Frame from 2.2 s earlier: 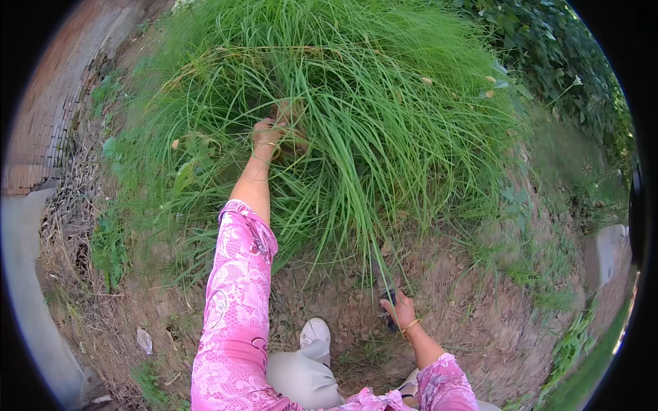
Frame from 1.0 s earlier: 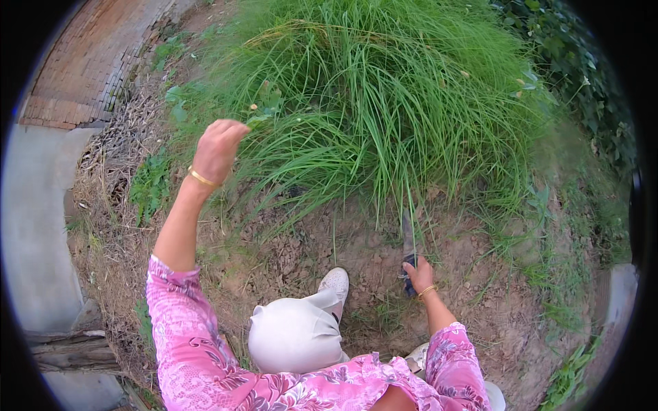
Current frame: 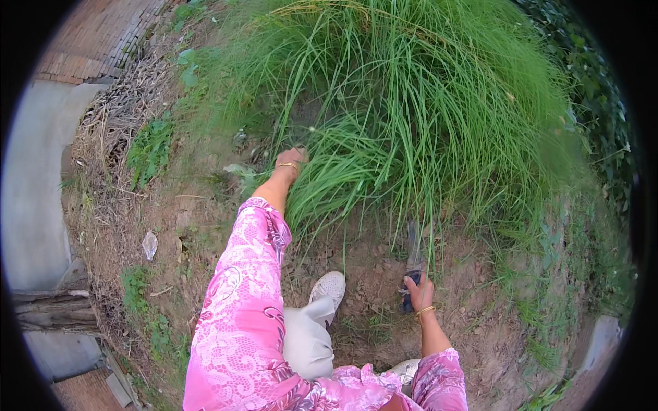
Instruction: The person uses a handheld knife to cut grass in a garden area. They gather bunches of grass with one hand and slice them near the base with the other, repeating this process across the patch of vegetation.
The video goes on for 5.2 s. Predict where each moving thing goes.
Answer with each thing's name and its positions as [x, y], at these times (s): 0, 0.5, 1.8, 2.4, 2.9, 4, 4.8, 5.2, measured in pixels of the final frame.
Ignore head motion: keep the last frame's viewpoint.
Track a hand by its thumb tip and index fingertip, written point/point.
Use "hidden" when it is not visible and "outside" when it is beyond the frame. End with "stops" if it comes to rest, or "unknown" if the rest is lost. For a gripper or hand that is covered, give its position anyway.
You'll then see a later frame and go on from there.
knife with dark wrapped handle: [413, 267] [412, 265] [375, 248] [365, 237] [346, 236] [446, 224] [412, 222] [416, 206]
bunch of long green grass: hidden hidden [330, 168] [326, 172] [322, 176] [388, 152] [373, 156] [377, 151]
broad-leaved weed: [247, 177] [142, 322] hidden hidden hidden hidden hidden hidden
left hand: [301, 160]/[300, 158] [171, 307]/[167, 306] [342, 202]/[349, 198] [344, 202]/[349, 197] [334, 205]/[336, 201] [404, 171]/[406, 165] [404, 176]/[406, 175] [405, 181]/[404, 180]
right hand: [407, 278]/[412, 278] [403, 275]/[411, 275] [372, 264]/[376, 250] [365, 245]/[372, 241] [341, 247]/[349, 244] [438, 230]/[442, 234] [407, 232]/[411, 234] [410, 214]/[416, 214]

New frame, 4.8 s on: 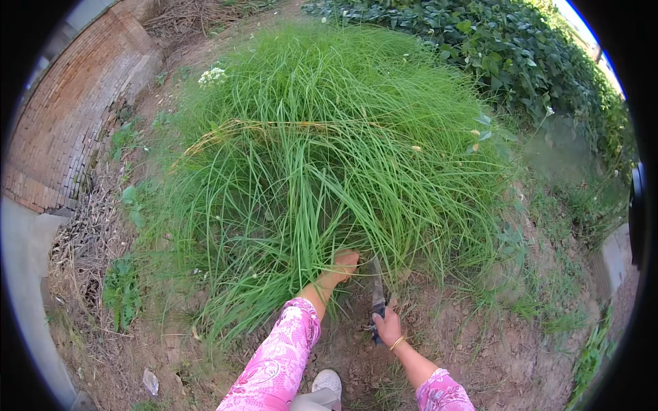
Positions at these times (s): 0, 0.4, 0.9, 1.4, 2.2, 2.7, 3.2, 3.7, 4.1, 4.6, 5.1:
knife with dark wrapped handle: [377, 299] [377, 280] [386, 312] [434, 329] [517, 368] [534, 359] [530, 350] [526, 341] [521, 357] [523, 349] [518, 340]
bunch of long green grass: [319, 257] [321, 250] [319, 251] [320, 234] [496, 308] [535, 301] [531, 299] [529, 293] [535, 281] [518, 289] [524, 291]
left hand: [354, 262]/[355, 260] [356, 266]/[355, 266] [350, 262]/[346, 262] [330, 255]/[326, 255] [500, 340]/[501, 335] [534, 331]/[535, 325] [532, 325]/[531, 324] [529, 319]/[528, 318] [526, 312]/[526, 311] [523, 316]/[525, 312] [522, 321]/[521, 321]
right hand: [376, 310]/[381, 309] [374, 290]/[381, 286] [392, 329]/[396, 325] [445, 344]/[444, 338] [509, 386]/[513, 377] [526, 369]/[539, 359] [521, 362]/[534, 350] [519, 347]/[531, 341] [513, 366]/[526, 356] [516, 363]/[526, 349] [514, 348]/[524, 337]

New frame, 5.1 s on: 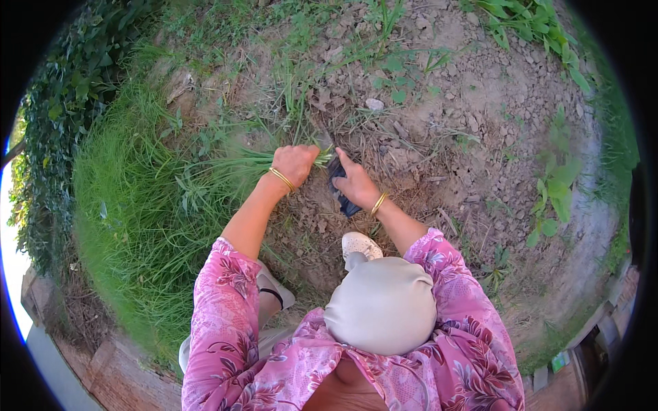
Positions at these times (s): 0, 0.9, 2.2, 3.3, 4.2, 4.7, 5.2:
knife with dark wrapped handle: [336, 167] [331, 142] [353, 37] [290, 67] [307, 36] [355, 22] [330, 15]
bunch of long green grass: [257, 162] [255, 151] [280, 181] [279, 180] [283, 183] stops
left hand: [308, 156]/[310, 153] [296, 128]/[295, 128] [317, 171]/[324, 160] [321, 168]/[323, 159] [322, 169]/[328, 159] [323, 169]/[327, 160] [321, 164]/[329, 160]
right hand: [342, 181]/[341, 148] [329, 156]/[330, 125] [355, 48]/[358, 25] [294, 71]/[289, 49] [311, 46]/[306, 27] [361, 37]/[357, 10] [330, 9]/outside

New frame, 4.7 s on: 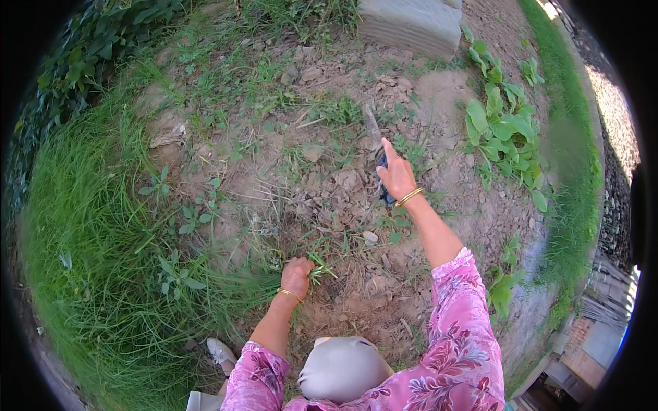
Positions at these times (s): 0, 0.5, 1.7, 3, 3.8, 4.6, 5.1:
knife with dark wrapped handle: [378, 149] [348, 120] [301, 143] [323, 153] [429, 111] [387, 96] [385, 134]
right hand: [379, 167]/[384, 137] [351, 114]/[355, 94] [314, 155]/[320, 129] [323, 160]/[324, 135] [425, 124]/[432, 104] [387, 103]/[393, 81] [382, 152]/[388, 129]

